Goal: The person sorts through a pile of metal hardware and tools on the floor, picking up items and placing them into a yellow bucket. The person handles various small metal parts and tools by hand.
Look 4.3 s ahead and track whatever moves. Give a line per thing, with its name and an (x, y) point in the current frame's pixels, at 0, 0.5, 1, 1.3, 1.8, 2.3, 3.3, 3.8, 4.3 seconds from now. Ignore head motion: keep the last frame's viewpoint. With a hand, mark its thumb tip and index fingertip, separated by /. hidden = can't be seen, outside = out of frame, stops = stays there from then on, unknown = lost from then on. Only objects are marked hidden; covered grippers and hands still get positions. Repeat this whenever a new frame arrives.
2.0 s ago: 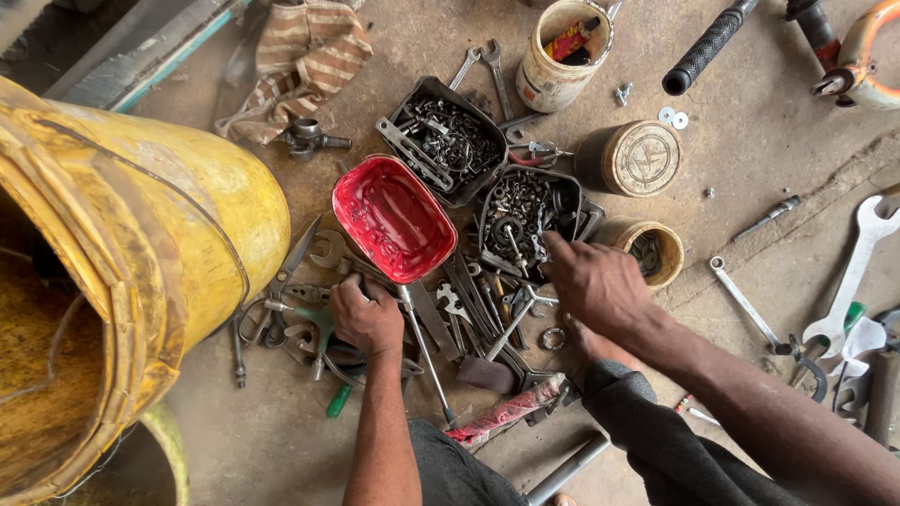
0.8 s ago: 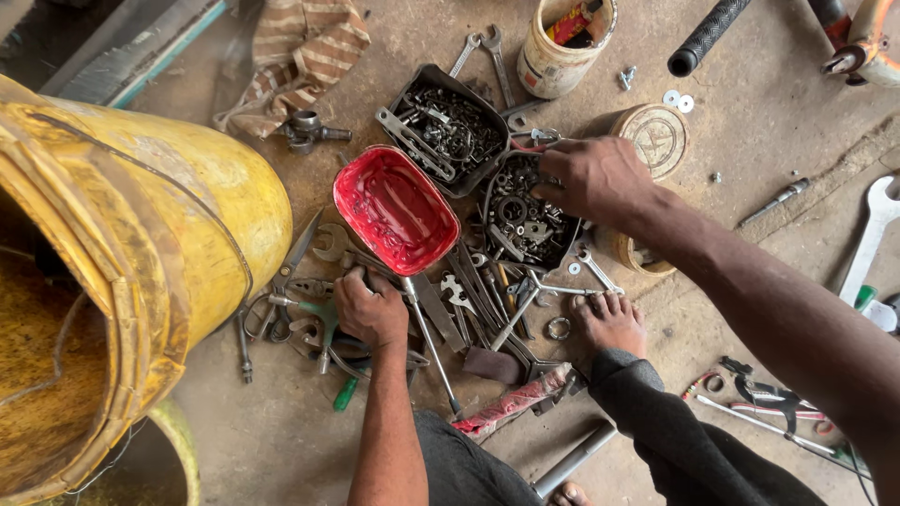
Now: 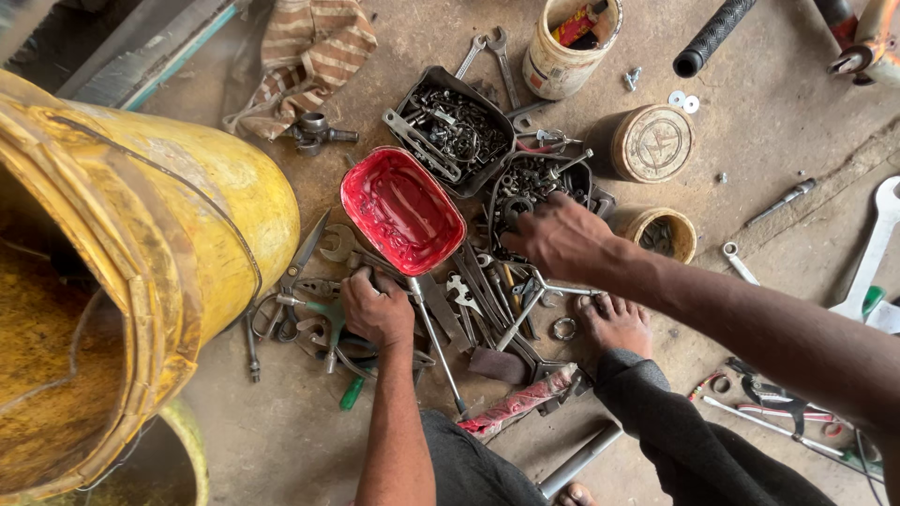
black tub of bolts with flat metal brackets: (451, 129) (451, 129) (451, 129) (451, 129) (451, 129) (451, 129) (439, 131) (368, 77) (368, 77)
dark metal ring cup: (516, 211) (582, 228) (680, 218) (743, 254) (638, 255) (747, 237) hidden hidden hidden
right hand: (529, 248)/(526, 238) (613, 244)/(571, 200) (699, 225)/(700, 196) (745, 278)/(763, 247) (653, 278)/(649, 234) (733, 240)/(743, 234) (478, 108)/(481, 107) (469, 126)/(479, 130) (522, 160)/(514, 151)

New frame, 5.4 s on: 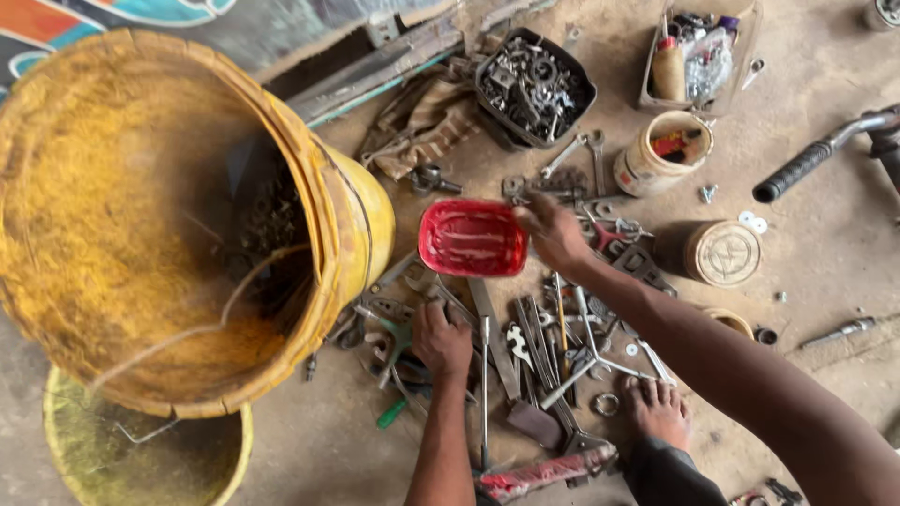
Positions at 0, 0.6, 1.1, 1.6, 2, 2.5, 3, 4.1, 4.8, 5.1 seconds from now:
small black tub of screws: hidden hidden hidden (290, 213) (290, 213) (298, 208) (170, 165) (593, 353) (578, 345) (583, 339)
left hand: (454, 306)/(444, 304) (457, 289)/(456, 292) (185, 238)/(171, 229) (285, 232)/(281, 235) (293, 244)/(291, 249) (346, 223)/(263, 146) (224, 215)/(81, 128) (567, 348)/(529, 318) (534, 339)/(521, 326) (536, 340)/(523, 326)
right hand: (520, 211)/(509, 201) (514, 291)/(510, 302) (527, 338)/(515, 344) (375, 301)/(360, 279) (239, 162)/(229, 151) (288, 126)/(285, 119) (283, 119)/(283, 110) (673, 374)/(661, 373) (629, 319)/(619, 324) (627, 356)/(631, 352)

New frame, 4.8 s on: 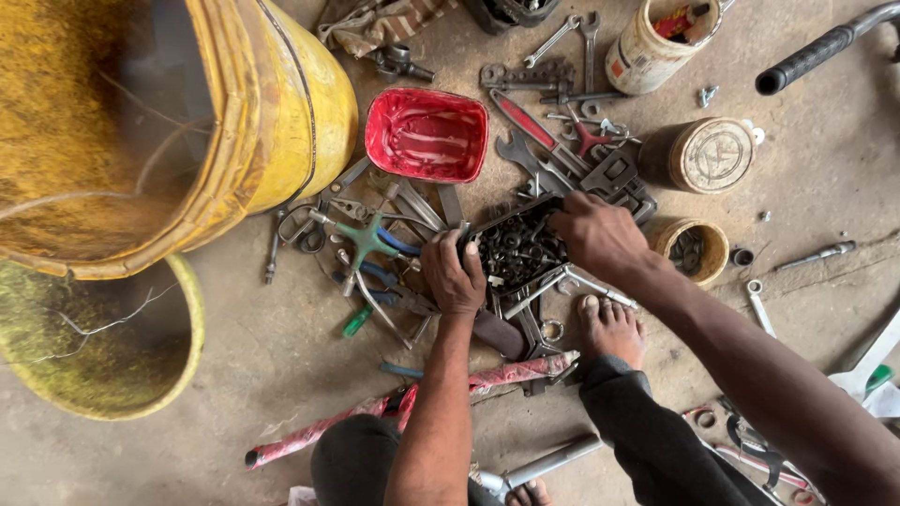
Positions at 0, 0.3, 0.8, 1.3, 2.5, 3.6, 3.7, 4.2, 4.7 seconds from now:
small black tub of screws: (517, 247) (521, 241) (517, 241) (522, 240) (521, 241) (517, 232) (519, 232) (524, 225) (528, 228)
grey metal ring: hidden (564, 241) (556, 244) (619, 258) (636, 239) (633, 260) (632, 261) (610, 257) hidden
left hand: (470, 239)/(460, 226) (472, 240)/(461, 226) (471, 239)/(458, 226) (471, 239)/(458, 226) (467, 238)/(458, 225) (500, 269)/(493, 227) (500, 268)/(493, 227) (501, 228)/(488, 214) (506, 227)/(493, 218)
right hand: (572, 222)/(563, 228) (563, 259)/(568, 255) (551, 267)/(550, 215) (613, 232)/(579, 222) (650, 255)/(643, 222) (625, 280)/(633, 247) (623, 280)/(630, 248) (611, 274)/(606, 247) (754, 199)/(763, 180)

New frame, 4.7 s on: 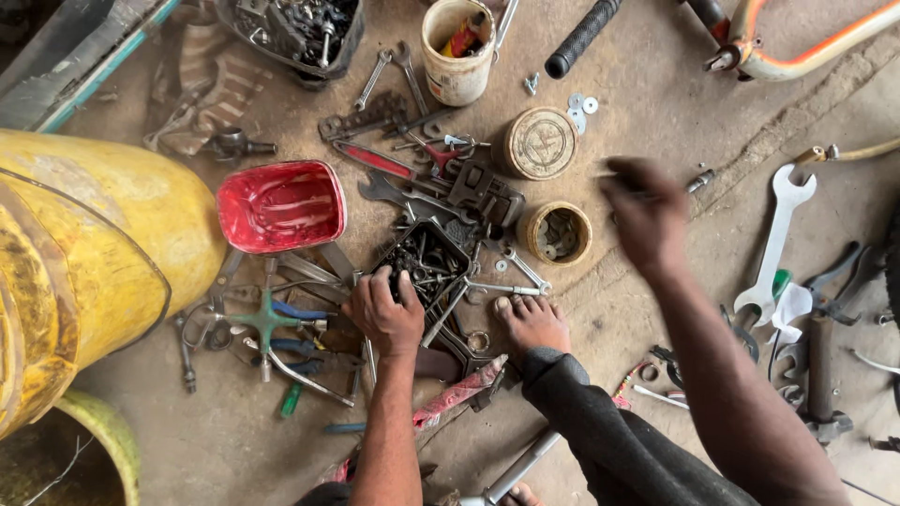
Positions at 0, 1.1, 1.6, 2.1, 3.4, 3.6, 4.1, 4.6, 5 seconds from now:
dark metal ring cup: hidden (594, 223) (509, 190) (646, 214) (618, 232) stops
left hand: (403, 270)/(389, 265) (403, 263)/(390, 259) (402, 265)/(390, 261) (401, 273)/(399, 267) (354, 316)/(369, 314) (376, 300)/(383, 295) (447, 312)/(420, 275) (412, 313)/(400, 289) (425, 294)/(427, 277)
right hand: (599, 178)/(604, 157) (607, 246)/(584, 206) (513, 203)/(503, 168) (638, 217)/(655, 191) (493, 291)/(466, 292) (486, 297)/(463, 288) (478, 280)/(470, 267) (451, 273)/(430, 260) (469, 316)/(454, 314)

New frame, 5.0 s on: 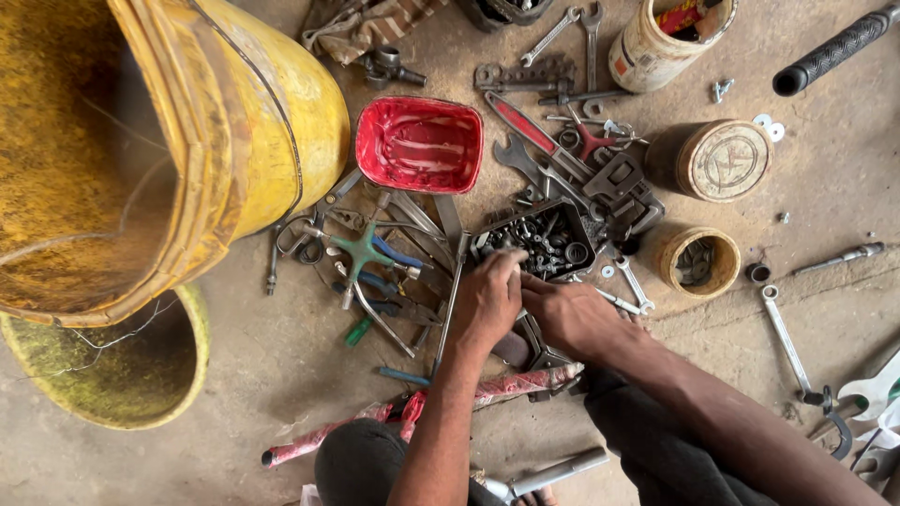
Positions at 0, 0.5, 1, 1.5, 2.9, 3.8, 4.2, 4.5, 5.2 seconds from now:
small black tub of screws: (534, 243) (528, 256) (522, 253) (540, 223) (546, 240) (549, 222) (548, 230) (550, 226) (543, 217)
left hand: (512, 270)/(519, 254) (491, 280)/(498, 272) (495, 285)/(470, 274) (499, 210)/(475, 182) (505, 242)/(502, 232) (512, 255)/(503, 230) (512, 250)/(502, 225) (515, 251)/(503, 224) (524, 245)/(494, 220)
right hand: (550, 307)/(533, 299) (539, 283)/(527, 271) (557, 268)/(536, 259) (591, 259)/(591, 252) (584, 248)/(593, 234) (549, 256)/(529, 224) (578, 288)/(543, 258) (578, 289)/(549, 259) (571, 273)/(550, 244)

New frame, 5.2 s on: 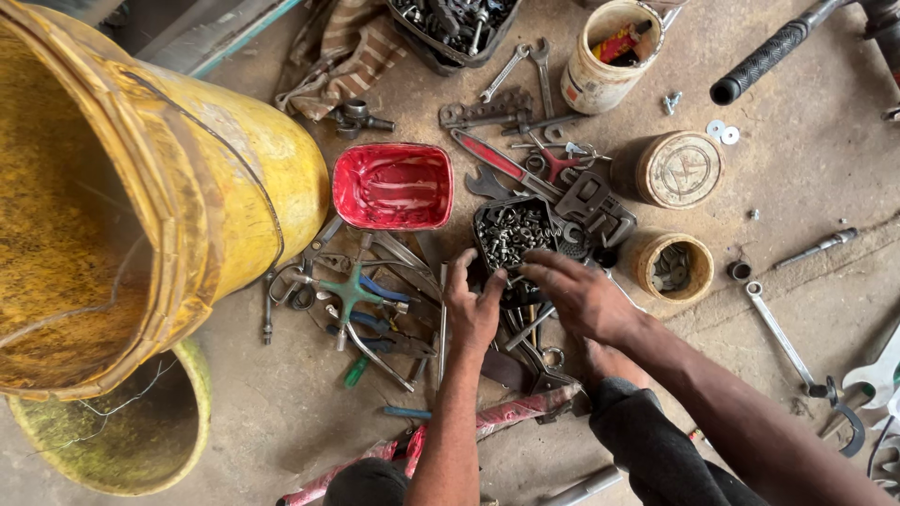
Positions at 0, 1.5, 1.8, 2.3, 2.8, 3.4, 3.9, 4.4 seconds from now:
small black tub of screws: (515, 243) (344, 77) (292, 102) stops
large yellow bucket: (138, 197) (138, 197) (138, 197) (71, 295) (145, 299) (220, 291) (204, 328) (183, 321)
bundle of rusty spokes: hidden hidden hidden hidden (304, 278) (304, 278) (316, 274) (320, 295)
left hand: (500, 271)/(471, 251) (343, 101)/(321, 100) (65, 361)/(93, 342) (287, 315)/(291, 325) (266, 353)/(264, 349) (342, 370)/(340, 366) (354, 390)/(352, 400) (342, 388)/(348, 392)
right hand: (548, 293)/(523, 268) (590, 260)/(586, 245) (507, 271)/(501, 258) (288, 351)/(221, 338) (321, 317)/(290, 314) (328, 283)/(344, 260) (296, 281)/(311, 227) (346, 315)/(349, 290)

